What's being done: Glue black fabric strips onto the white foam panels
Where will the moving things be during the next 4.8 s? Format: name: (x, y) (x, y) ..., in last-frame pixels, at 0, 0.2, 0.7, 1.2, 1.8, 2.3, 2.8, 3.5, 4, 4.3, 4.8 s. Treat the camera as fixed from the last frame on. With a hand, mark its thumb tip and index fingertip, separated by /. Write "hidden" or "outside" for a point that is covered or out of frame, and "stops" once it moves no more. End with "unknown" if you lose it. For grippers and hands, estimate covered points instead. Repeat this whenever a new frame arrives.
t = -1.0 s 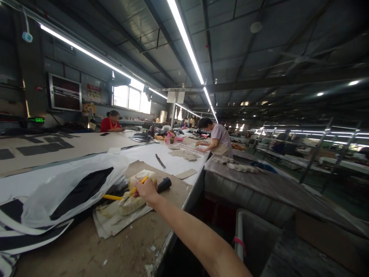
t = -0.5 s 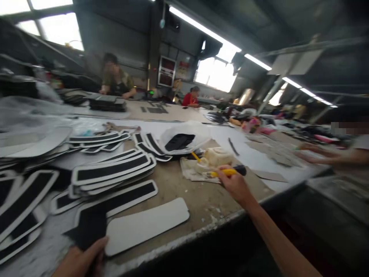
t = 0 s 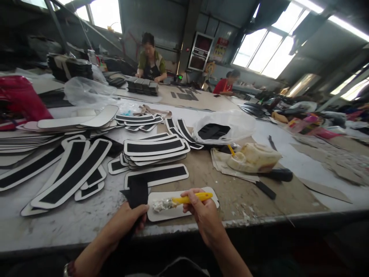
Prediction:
yellow-handled glue brush: (182, 201) (188, 198) (203, 198) (229, 194) (249, 198) (180, 232) (237, 215) (169, 199) (168, 196) (167, 197) (211, 193)
bundle of black fabric strips: (136, 199) (136, 197) (136, 196) (131, 197) (124, 200) (142, 229) (116, 238) (135, 198) stops
single black fabric strip: hidden hidden hidden hidden hidden hidden (225, 204) (186, 208) (185, 208) (185, 209) (184, 206)
right hand: (191, 190)/(187, 194) (192, 191)/(188, 194) (208, 189)/(204, 194) (231, 188)/(229, 192) (251, 188)/(242, 192) (157, 220)/(168, 222) (219, 186)/(218, 192) (167, 209)/(173, 210) (167, 204)/(171, 205) (167, 205)/(171, 205) (209, 199)/(211, 202)

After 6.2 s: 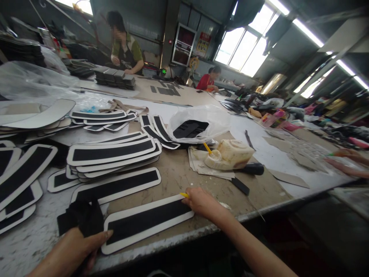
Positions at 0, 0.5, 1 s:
yellow-handled glue brush: (185, 196) (200, 193) (203, 226)
white foam panel: (148, 222) (148, 222) (137, 225)
bundle of black fabric strips: (82, 219) (82, 218) (54, 231)
single black fabric strip: (148, 222) (149, 220) (139, 223)
left hand: (113, 229)/(87, 265) (113, 228)/(90, 266) (83, 232)/outside
right hand: (185, 201)/(187, 200) (196, 192)/(196, 200) (191, 202)/(193, 206)

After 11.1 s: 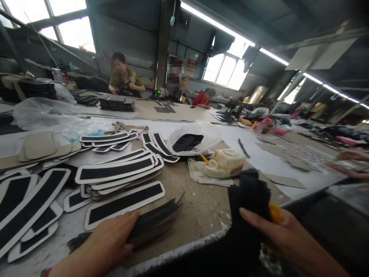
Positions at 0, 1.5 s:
stack of white foam panels: (135, 226) (135, 213)
left hand: (127, 247)/(138, 216) (134, 222)/(145, 217)
right hand: (236, 210)/(234, 216) (248, 213)/(257, 226)

